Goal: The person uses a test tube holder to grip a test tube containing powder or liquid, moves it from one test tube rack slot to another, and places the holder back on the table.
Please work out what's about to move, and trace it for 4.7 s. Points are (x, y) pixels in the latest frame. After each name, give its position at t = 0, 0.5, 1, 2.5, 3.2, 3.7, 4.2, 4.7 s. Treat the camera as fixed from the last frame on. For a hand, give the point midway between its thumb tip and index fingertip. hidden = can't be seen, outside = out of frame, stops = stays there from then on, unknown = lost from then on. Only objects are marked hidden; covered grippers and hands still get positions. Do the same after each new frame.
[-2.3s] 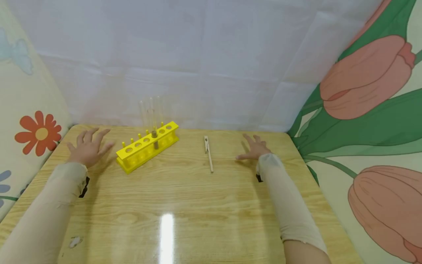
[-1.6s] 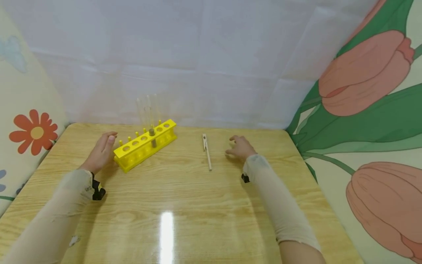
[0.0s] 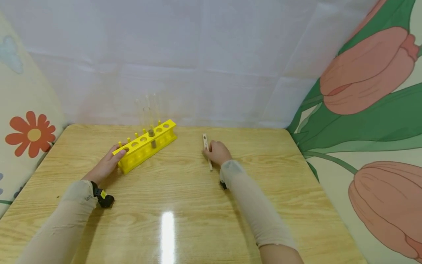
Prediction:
wooden test tube holder: (208, 150) (208, 150) (208, 149) (207, 143) (204, 139) (198, 136) (194, 133) (190, 131)
right hand: (208, 153) (207, 152) (208, 152) (210, 147) (206, 144) (200, 142) (197, 139) (194, 136)

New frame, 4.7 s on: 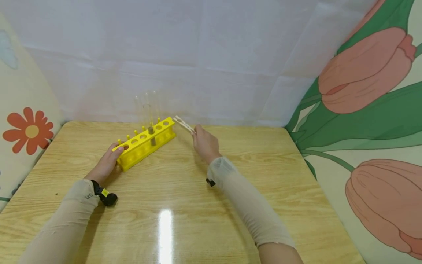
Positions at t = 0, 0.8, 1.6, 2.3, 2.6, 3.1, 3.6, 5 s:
wooden test tube holder: (190, 129) (184, 125) (176, 117) (168, 114) (165, 114) (163, 113) (162, 113) (163, 118)
right hand: (193, 133) (188, 129) (182, 123) (174, 119) (171, 119) (169, 118) (168, 119) (169, 123)

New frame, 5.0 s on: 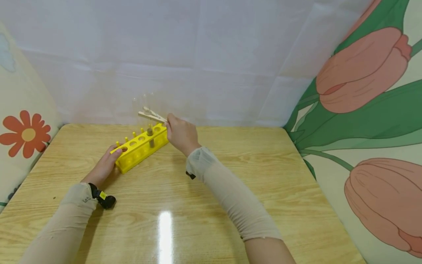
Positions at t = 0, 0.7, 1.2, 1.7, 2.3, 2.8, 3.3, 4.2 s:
wooden test tube holder: (161, 120) (161, 124) (161, 127) (162, 129) (162, 132) (162, 135) stops
right hand: (167, 125) (168, 129) (168, 132) (168, 134) (168, 136) (168, 138) stops

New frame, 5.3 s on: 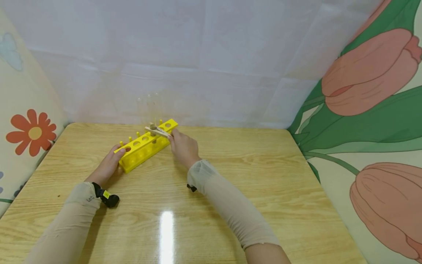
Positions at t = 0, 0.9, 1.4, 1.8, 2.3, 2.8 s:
wooden test tube holder: (166, 134) (165, 132) (165, 130) (164, 128) (163, 126) (160, 128)
glass test tube with gray powder: (152, 121) (151, 118) (151, 116) (150, 115) (149, 113) (146, 115)
right hand: (170, 139) (169, 135) (169, 134) (170, 132) (168, 130) (165, 131)

